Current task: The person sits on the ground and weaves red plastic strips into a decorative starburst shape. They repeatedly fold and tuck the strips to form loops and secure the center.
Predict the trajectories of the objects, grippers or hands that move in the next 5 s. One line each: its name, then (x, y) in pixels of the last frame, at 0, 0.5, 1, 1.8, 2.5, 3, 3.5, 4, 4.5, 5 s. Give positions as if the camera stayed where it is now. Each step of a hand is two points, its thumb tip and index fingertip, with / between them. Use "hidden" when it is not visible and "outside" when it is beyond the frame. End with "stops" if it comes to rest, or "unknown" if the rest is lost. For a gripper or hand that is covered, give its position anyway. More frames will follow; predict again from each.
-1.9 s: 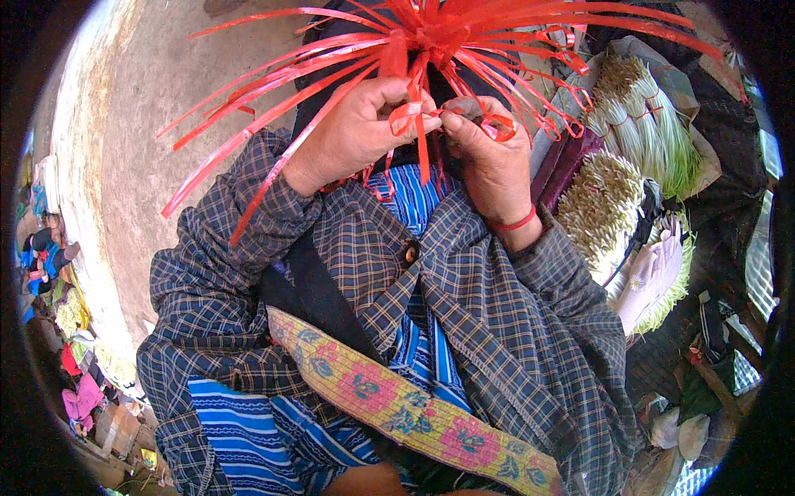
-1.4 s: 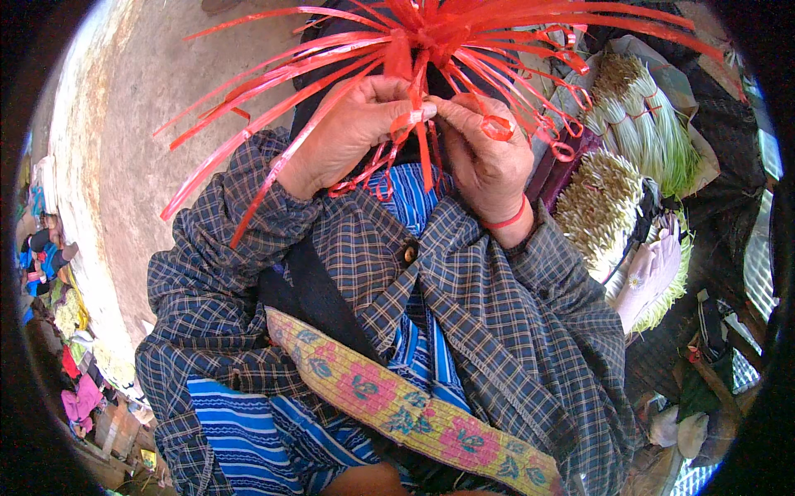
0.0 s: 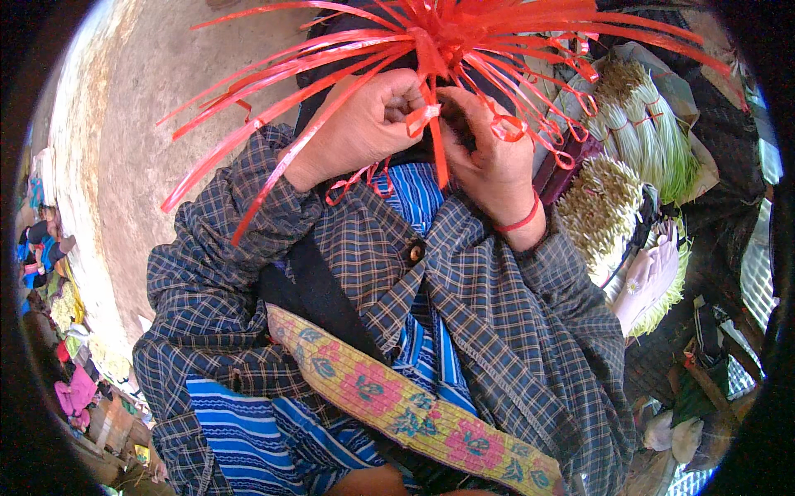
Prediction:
left hand: (432, 123)/(430, 114) (431, 120)/(427, 111) (415, 125)/(418, 114) (409, 122)/(416, 115) (420, 113)/(417, 107) (430, 137)/(426, 136) (338, 118)/(331, 80) (394, 135)/(396, 91) (414, 134)/(429, 113) (420, 158)/(426, 143)
right hand: (440, 124)/(441, 103) (449, 121)/(454, 103) (471, 98)/(475, 84) (439, 126)/(442, 110) (451, 112)/(454, 93) (455, 117)/(459, 111) (452, 176)/(445, 156) (437, 196)/(443, 170) (426, 195)/(432, 181) (471, 178)/(476, 159)

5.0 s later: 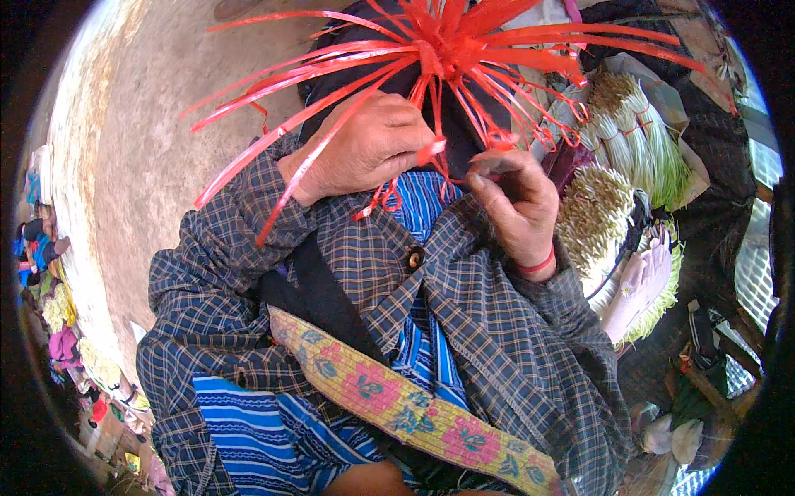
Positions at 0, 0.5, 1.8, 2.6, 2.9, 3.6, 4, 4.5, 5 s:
left hand: (422, 161)/(428, 147) (449, 172)/(462, 161) (443, 122)/(439, 118) (436, 135)/(435, 129) (433, 130)/(437, 118) (417, 104)/(433, 107) (427, 117)/(437, 116) (431, 130)/(433, 127) (428, 117)/(434, 113)
right hand: (471, 180)/(475, 161) (494, 205)/(483, 197) (439, 149)/(441, 133) (446, 131)/(461, 100) (453, 124)/(467, 97) (445, 127)/(444, 110) (449, 132)/(445, 111) (444, 133)/(446, 121) (443, 126)/(454, 120)

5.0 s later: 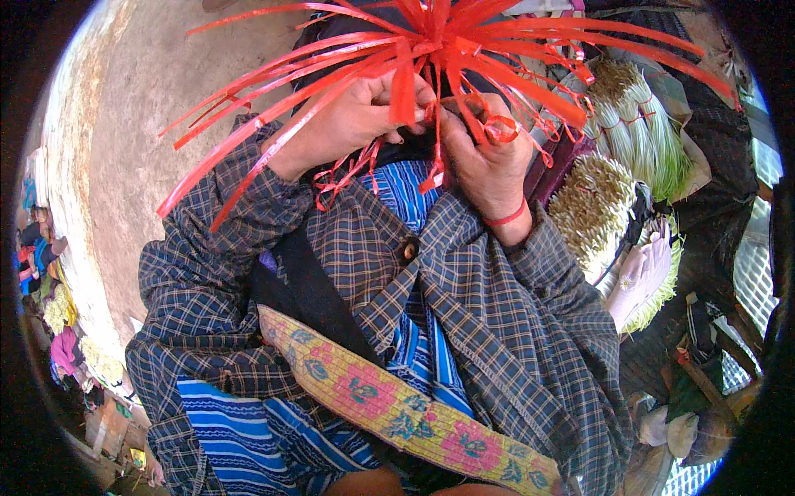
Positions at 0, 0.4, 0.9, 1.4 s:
right hand: (438, 116)/(449, 110) (440, 115)/(449, 108) (438, 123)/(444, 104) (448, 114)/(453, 90)

